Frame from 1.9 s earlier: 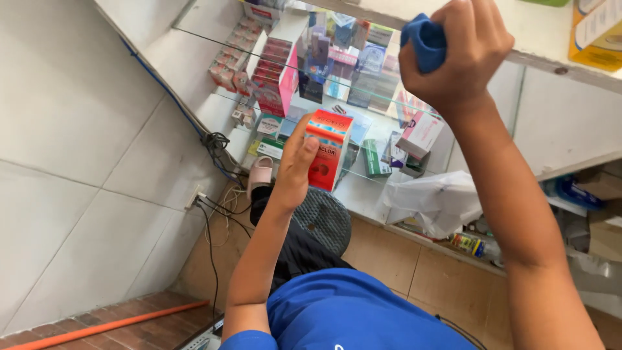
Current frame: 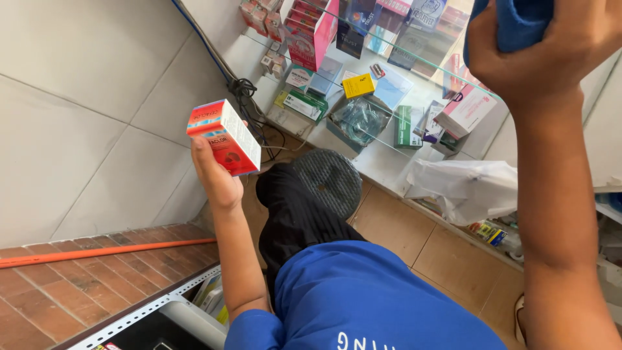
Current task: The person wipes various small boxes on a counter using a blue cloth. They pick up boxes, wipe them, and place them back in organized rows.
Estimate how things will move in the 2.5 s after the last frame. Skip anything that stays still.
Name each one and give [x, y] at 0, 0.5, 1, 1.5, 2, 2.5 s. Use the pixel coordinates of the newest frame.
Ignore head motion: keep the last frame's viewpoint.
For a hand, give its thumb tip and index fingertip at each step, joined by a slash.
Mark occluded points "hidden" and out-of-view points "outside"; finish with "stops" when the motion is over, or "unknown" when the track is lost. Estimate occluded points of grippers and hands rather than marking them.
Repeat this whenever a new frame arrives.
red and white medicine box: [224, 138] [218, 151] [282, 136] [271, 126] [272, 120] [262, 121]
left hand: [195, 141]/[216, 115] [190, 155]/[209, 130] [263, 132]/[279, 106] [253, 119]/[270, 98] [248, 113]/[268, 95] [239, 112]/[261, 97]

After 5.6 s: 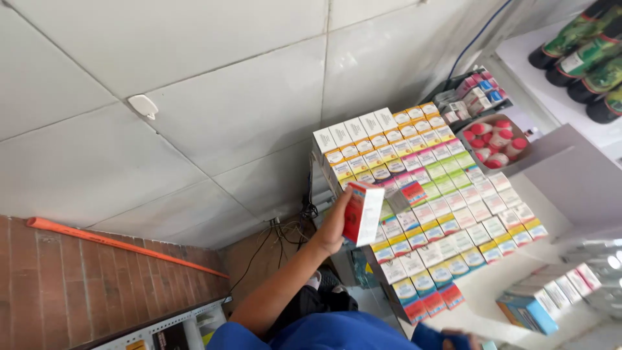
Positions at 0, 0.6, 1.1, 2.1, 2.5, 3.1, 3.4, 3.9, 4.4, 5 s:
blue cloth: [430, 338] [328, 234] [343, 253] [473, 296] [530, 322] [492, 327] [483, 325] [477, 316] [485, 336] [481, 336]
red and white medicine box: [363, 214] [316, 228] [325, 224] [443, 265] [504, 290] [466, 293] [460, 288] [455, 289] [467, 296] [457, 296]
left hand: [350, 188]/[368, 194] [299, 204]/[315, 227] [317, 211]/[317, 205] [440, 279]/[440, 244] [436, 332]/[455, 290] [415, 330]/[440, 303] [411, 331]/[433, 301] [409, 335]/[431, 305] [411, 341]/[436, 305] [405, 343]/[434, 306]
right hand: [451, 336]/[453, 334] [321, 239]/[332, 234] [329, 247]/[341, 245] [446, 285]/[452, 253] [510, 306]/[524, 282] [466, 298]/[485, 301] [458, 294]/[485, 306] [470, 287]/[484, 298] [466, 310]/[472, 291] [462, 304]/[456, 293]

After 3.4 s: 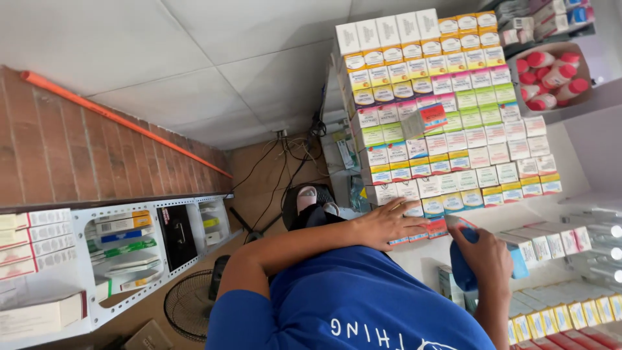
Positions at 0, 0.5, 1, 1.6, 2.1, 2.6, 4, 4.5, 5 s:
blue cloth: [464, 261] [462, 252] [460, 269] [457, 269] [435, 270] [488, 250] [483, 234] [489, 275] [401, 274]
red and white medicine box: [427, 120] [427, 120] [427, 120] [427, 120] [427, 120] [444, 122] [481, 219] [509, 194] [508, 201]
left hand: [391, 246]/[423, 227] [387, 248]/[419, 230] [387, 253]/[425, 232] [380, 254]/[422, 232] [392, 253]/[425, 234] [442, 142]/[431, 110] [492, 204]/[479, 216] [494, 162]/[505, 191] [493, 169]/[500, 199]
right hand: [452, 228]/[475, 245] [468, 225]/[477, 238] [454, 243]/[469, 229] [452, 238]/[451, 226] [436, 245]/[461, 229] [500, 231]/[517, 223] [483, 220]/[480, 236] [510, 257]/[504, 260] [416, 250]/[408, 249]

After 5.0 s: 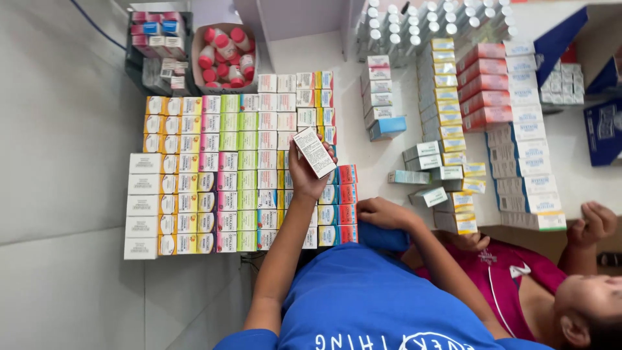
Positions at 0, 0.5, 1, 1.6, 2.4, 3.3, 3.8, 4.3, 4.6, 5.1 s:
blue cloth: [382, 235] [388, 214] [393, 201] [294, 179] [279, 210] [273, 180] [269, 180] [292, 138] [335, 152] [320, 172]
red and white medicine box: [315, 153] [320, 147] [325, 150] [303, 161] [297, 158] [285, 149] [280, 148] [298, 163] [294, 172] [305, 168]
left hand: [288, 140]/[318, 135] [289, 136]/[319, 128] [293, 137]/[315, 131] [285, 150]/[302, 150] [299, 170]/[301, 151] [286, 164]/[287, 145] [277, 163]/[289, 144] [262, 153]/[294, 148] [262, 168]/[296, 141] [270, 160]/[301, 153]
right hand: [360, 217]/[360, 220] [374, 189]/[366, 189] [378, 171]/[376, 178] [282, 158]/[297, 157] [269, 207]/[281, 202] [264, 174]/[271, 170] [261, 175]/[271, 172] [279, 115]/[294, 116] [341, 109]/[349, 128] [308, 151]/[314, 147]

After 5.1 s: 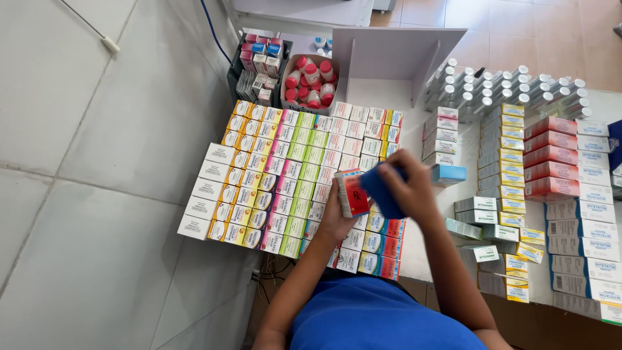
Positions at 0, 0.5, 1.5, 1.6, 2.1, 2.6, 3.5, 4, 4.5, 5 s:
blue cloth: [383, 192] [361, 195] [358, 179] [346, 182] [342, 195] [337, 195] [339, 174] [348, 171] [352, 191] [353, 217]
red and white medicine box: [353, 193] [342, 190] [350, 194] [347, 200] [341, 187] [335, 178] [357, 198] [362, 195] [360, 207] [356, 188]
left hand: [329, 177]/[356, 177] [323, 178]/[349, 174] [327, 178]/[352, 174] [327, 179]/[349, 175] [326, 180]/[346, 177] [331, 174]/[354, 173] [337, 174]/[357, 180] [341, 172]/[365, 176] [336, 175]/[365, 176] [336, 182]/[362, 181]
right hand: [377, 170]/[381, 169] [357, 196]/[372, 175] [365, 173]/[368, 169] [347, 179]/[354, 176] [340, 173]/[350, 182] [326, 189]/[338, 180] [337, 152]/[346, 156] [349, 151]/[356, 154] [354, 167]/[362, 171] [353, 195]/[361, 200]

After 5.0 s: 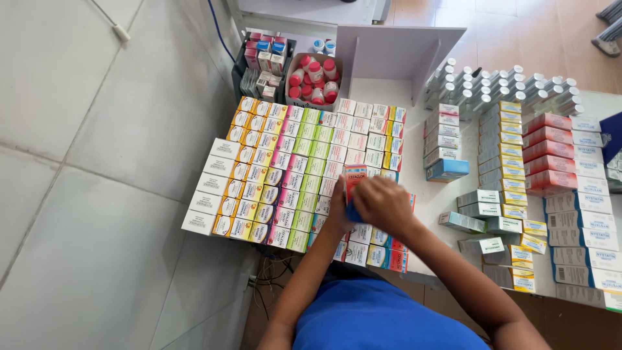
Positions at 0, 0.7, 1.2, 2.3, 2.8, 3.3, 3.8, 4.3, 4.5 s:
blue cloth: [354, 210] [361, 173] [362, 181] [345, 185] [342, 176] [361, 173] [401, 183] [412, 223] [432, 218]
red and white medicine box: [355, 184] [363, 198] [362, 204] [353, 203] [357, 196] [366, 204] [373, 204] [389, 193] [412, 192]
left hand: [335, 178]/[361, 178] [344, 168]/[369, 173] [345, 178]/[364, 179] [341, 177]/[356, 175] [333, 174]/[354, 172] [356, 187]/[363, 182] [363, 190]/[370, 191] [393, 207]/[388, 179] [398, 205]/[392, 176]
right hand: [354, 188]/[362, 193] [365, 150]/[371, 157] [363, 157]/[368, 164] [344, 165]/[352, 171] [339, 155]/[348, 160] [356, 155]/[364, 157] [380, 169]/[384, 168] [391, 209]/[393, 183] [413, 203]/[415, 175]

